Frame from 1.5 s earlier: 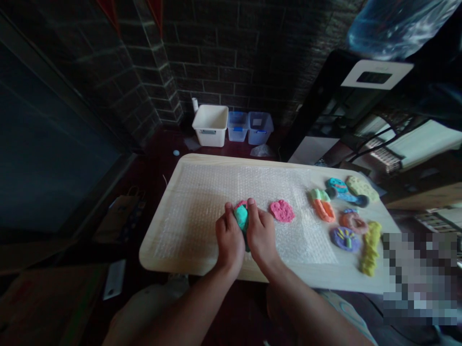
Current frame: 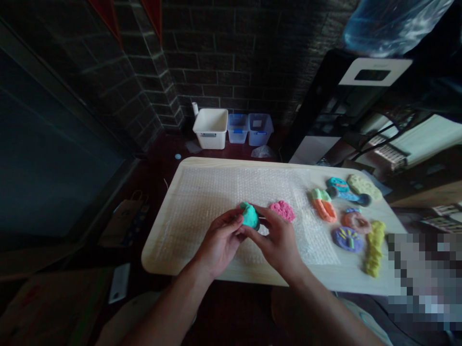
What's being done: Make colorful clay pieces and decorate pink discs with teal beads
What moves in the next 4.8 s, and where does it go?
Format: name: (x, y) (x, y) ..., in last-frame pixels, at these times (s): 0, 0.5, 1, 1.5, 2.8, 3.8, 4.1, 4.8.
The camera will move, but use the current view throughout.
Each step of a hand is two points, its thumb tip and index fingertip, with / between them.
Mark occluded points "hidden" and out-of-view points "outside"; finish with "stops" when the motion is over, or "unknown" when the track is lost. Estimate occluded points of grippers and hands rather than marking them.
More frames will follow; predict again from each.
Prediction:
teal clay lump: (249, 216) (246, 222) (250, 221) (250, 224) (250, 227) (238, 216) (248, 233) (254, 217)
left hand: (245, 216)/(245, 213) (244, 221)/(242, 213) (246, 224)/(245, 218) (246, 221)/(246, 219) (253, 228)/(255, 226) (248, 222)/(244, 220) (248, 239)/(247, 220) (253, 225)/(247, 222)
right hand: (242, 229)/(246, 207) (243, 232)/(243, 216) (252, 223)/(249, 220) (254, 217)/(252, 218) (253, 223)/(253, 240) (243, 232)/(245, 233) (246, 241)/(244, 217) (253, 224)/(251, 208)

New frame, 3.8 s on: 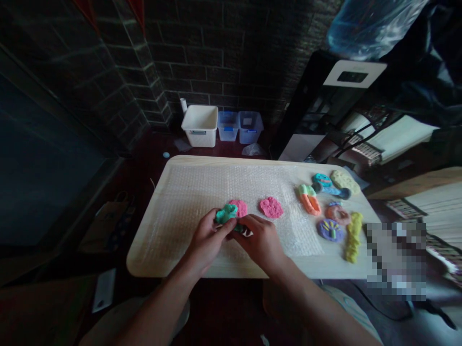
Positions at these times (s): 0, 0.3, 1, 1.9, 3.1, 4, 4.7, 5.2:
teal clay lump: (227, 213) (237, 229) (243, 214) (240, 223) (238, 216) (234, 220) (239, 223) (238, 224)
left hand: (237, 218)/(233, 216) (237, 235)/(236, 217) (241, 221)/(236, 219) (243, 229)/(241, 217) (242, 227)/(233, 212) (244, 227)/(240, 214) (239, 225)/(237, 215) (241, 222)/(240, 217)
right hand: (232, 228)/(234, 229) (235, 238)/(233, 214) (242, 220)/(240, 205) (245, 219)/(240, 217) (242, 215)/(241, 203) (232, 233)/(229, 216) (242, 222)/(241, 222) (237, 229)/(237, 214)

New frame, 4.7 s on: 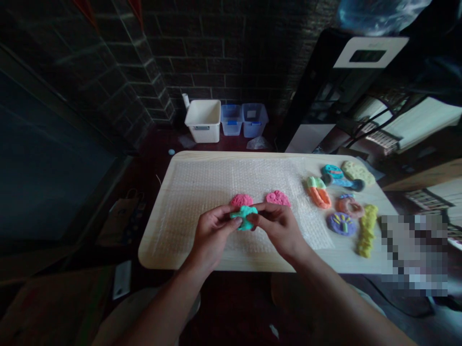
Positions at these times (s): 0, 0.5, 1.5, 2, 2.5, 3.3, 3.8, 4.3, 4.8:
teal clay lump: (245, 217) (244, 218) (233, 224) hidden hidden (239, 213) (241, 216) (242, 210) (240, 209)
left hand: (245, 219)/(242, 208) (247, 216)/(246, 211) (222, 227)/(217, 216) unknown
right hand: (248, 216)/(247, 215) (243, 223)/(243, 208) (251, 225)/(245, 220) unknown

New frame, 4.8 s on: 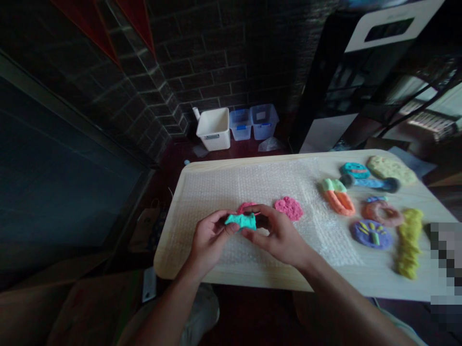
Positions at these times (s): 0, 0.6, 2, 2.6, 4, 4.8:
left hand: (240, 225)/(238, 215) (243, 227)/(240, 214) (240, 225)/(235, 219) (250, 237)/(250, 215) (247, 234)/(247, 221) (245, 232)/(243, 218)
right hand: (242, 233)/(241, 214) (245, 229)/(243, 225) (247, 229)/(247, 223) (248, 222)/(248, 221) unknown

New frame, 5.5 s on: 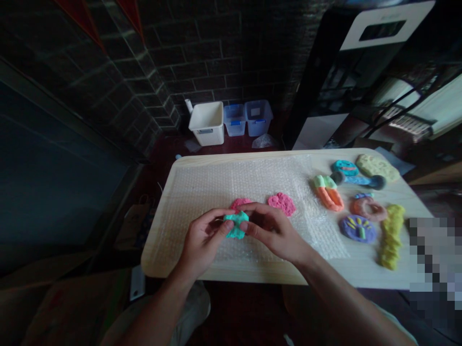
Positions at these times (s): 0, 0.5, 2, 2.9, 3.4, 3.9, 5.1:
teal clay lump: (236, 225) (237, 219) (212, 234) (220, 227) (212, 221) (222, 237) (227, 242)
left hand: (233, 222)/(235, 213) (239, 229)/(234, 207) (223, 238)/(224, 221) (227, 226)/(231, 216) (217, 223)/(221, 212) (227, 244)/(235, 228) (235, 226)/(237, 222)
right hand: (241, 227)/(236, 213) (240, 225)/(243, 217) (224, 238)/(219, 231) (233, 223)/(235, 224) (246, 213)/(248, 215) (231, 222)/(232, 218) (243, 217)/(246, 219)

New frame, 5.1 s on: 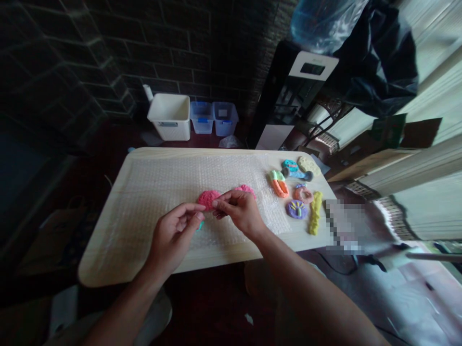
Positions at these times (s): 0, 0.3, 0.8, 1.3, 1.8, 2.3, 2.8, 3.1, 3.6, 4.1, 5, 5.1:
tiny teal clay bead: hidden hidden hidden hidden (198, 212) (200, 212) (201, 212) (202, 212) (207, 212) (212, 211) hidden hidden
left hand: (203, 213)/(205, 210) (201, 207)/(205, 208) (206, 213)/(211, 216) (204, 211)/(211, 213) (206, 216)/(204, 206) (204, 210)/(209, 209) (209, 218)/(208, 214) (204, 210)/(211, 207) (205, 213)/(208, 209) (192, 206)/(198, 197) (187, 203)/(190, 203) (187, 203)/(189, 203)
right hand: (211, 203)/(214, 206) (207, 206)/(207, 205) (207, 203)/(212, 207) (203, 214)/(200, 208) (210, 213)/(205, 201) (211, 212)/(208, 202) (213, 209)/(209, 204) (212, 209)/(208, 204) (212, 212)/(206, 205) (208, 216)/(205, 213) (209, 210)/(214, 213) (212, 206)/(209, 211)

